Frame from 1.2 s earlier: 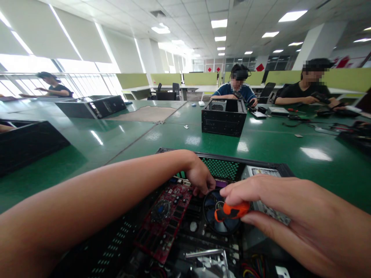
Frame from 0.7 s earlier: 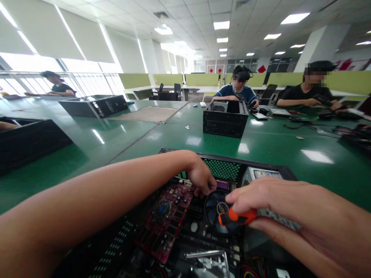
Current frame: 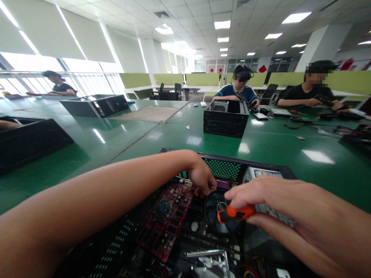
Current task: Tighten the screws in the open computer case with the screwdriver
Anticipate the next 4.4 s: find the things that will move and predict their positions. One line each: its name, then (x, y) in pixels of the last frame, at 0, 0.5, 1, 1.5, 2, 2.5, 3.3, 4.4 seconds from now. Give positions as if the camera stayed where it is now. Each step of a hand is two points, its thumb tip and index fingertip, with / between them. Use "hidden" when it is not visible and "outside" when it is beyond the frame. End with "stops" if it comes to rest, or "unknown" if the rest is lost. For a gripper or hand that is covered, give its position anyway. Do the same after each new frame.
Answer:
orange and black screwdriver: (234, 213) (234, 212) (240, 201) (253, 170) (248, 172) (249, 172) (247, 171) (245, 172)
right hand: (245, 220)/(227, 228) (248, 214)/(232, 222) (254, 202)/(237, 197) (262, 165)/(246, 159) (256, 167)/(242, 164) (254, 166)/(241, 163) (255, 165)/(236, 159) (248, 170)/(232, 162)

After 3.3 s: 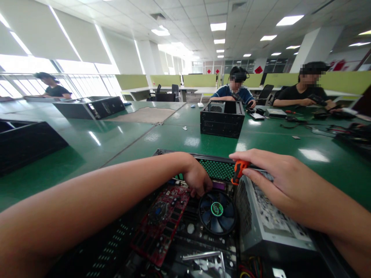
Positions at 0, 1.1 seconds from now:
right hand: (246, 166)/(228, 161) (239, 172)/(224, 164)

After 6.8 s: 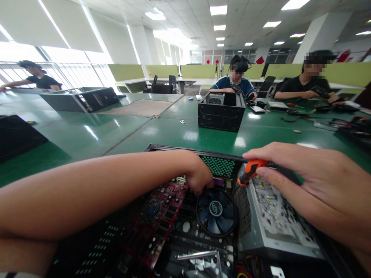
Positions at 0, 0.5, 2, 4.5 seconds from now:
orange and black screwdriver: (249, 171) (246, 173) (241, 172) (247, 230)
left hand: (196, 196)/(200, 205) (195, 197)/(199, 204) (195, 197)/(201, 202) (192, 202)/(192, 207)
right hand: (260, 167)/(243, 167) (256, 166)/(240, 167) (251, 167)/(228, 162) (262, 236)/(236, 219)

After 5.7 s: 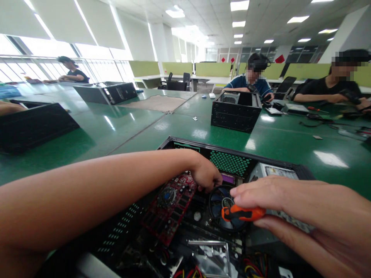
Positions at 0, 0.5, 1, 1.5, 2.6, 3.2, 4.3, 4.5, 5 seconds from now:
orange and black screwdriver: (239, 213) (244, 211) (276, 167) (263, 170) (277, 203) (273, 206) (256, 213) (252, 213) (247, 212)
right hand: (251, 225)/(228, 223) (255, 216)/(236, 217) (289, 164)/(259, 155) (274, 166)/(249, 160) (292, 201)/(262, 190) (274, 210)/(265, 206) (271, 218)/(246, 217) (265, 218)/(241, 215) (257, 222)/(234, 221)

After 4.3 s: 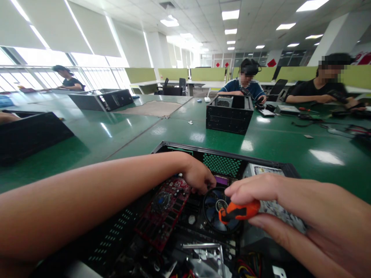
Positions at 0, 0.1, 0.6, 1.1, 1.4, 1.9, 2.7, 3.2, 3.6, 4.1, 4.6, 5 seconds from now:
orange and black screwdriver: (235, 212) (232, 212) (228, 211) (230, 213) (229, 210) (264, 164) (251, 171) (253, 172) (250, 171) (250, 174) (281, 197) (261, 207)
right hand: (248, 215)/(227, 216) (242, 216)/(223, 215) (237, 221)/(216, 221) (242, 218)/(232, 217) (239, 217)/(219, 219) (259, 188)/(243, 170) (262, 164)/(243, 163) (253, 171)/(248, 173) (256, 169)/(242, 169) (248, 172)/(244, 173) (284, 207)/(259, 177) (258, 208)/(232, 189)

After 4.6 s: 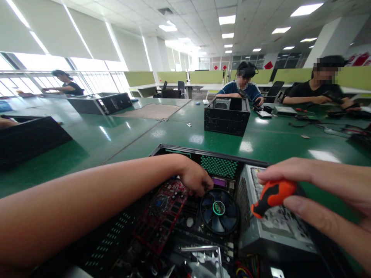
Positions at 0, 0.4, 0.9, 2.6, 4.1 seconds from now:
orange and black screwdriver: (270, 198) (251, 208) (249, 206) (228, 212) (228, 204)
right hand: (273, 207)/(250, 179) (248, 209)/(225, 190) (260, 202)/(237, 202) (248, 206)/(228, 215) (243, 201)/(224, 204)

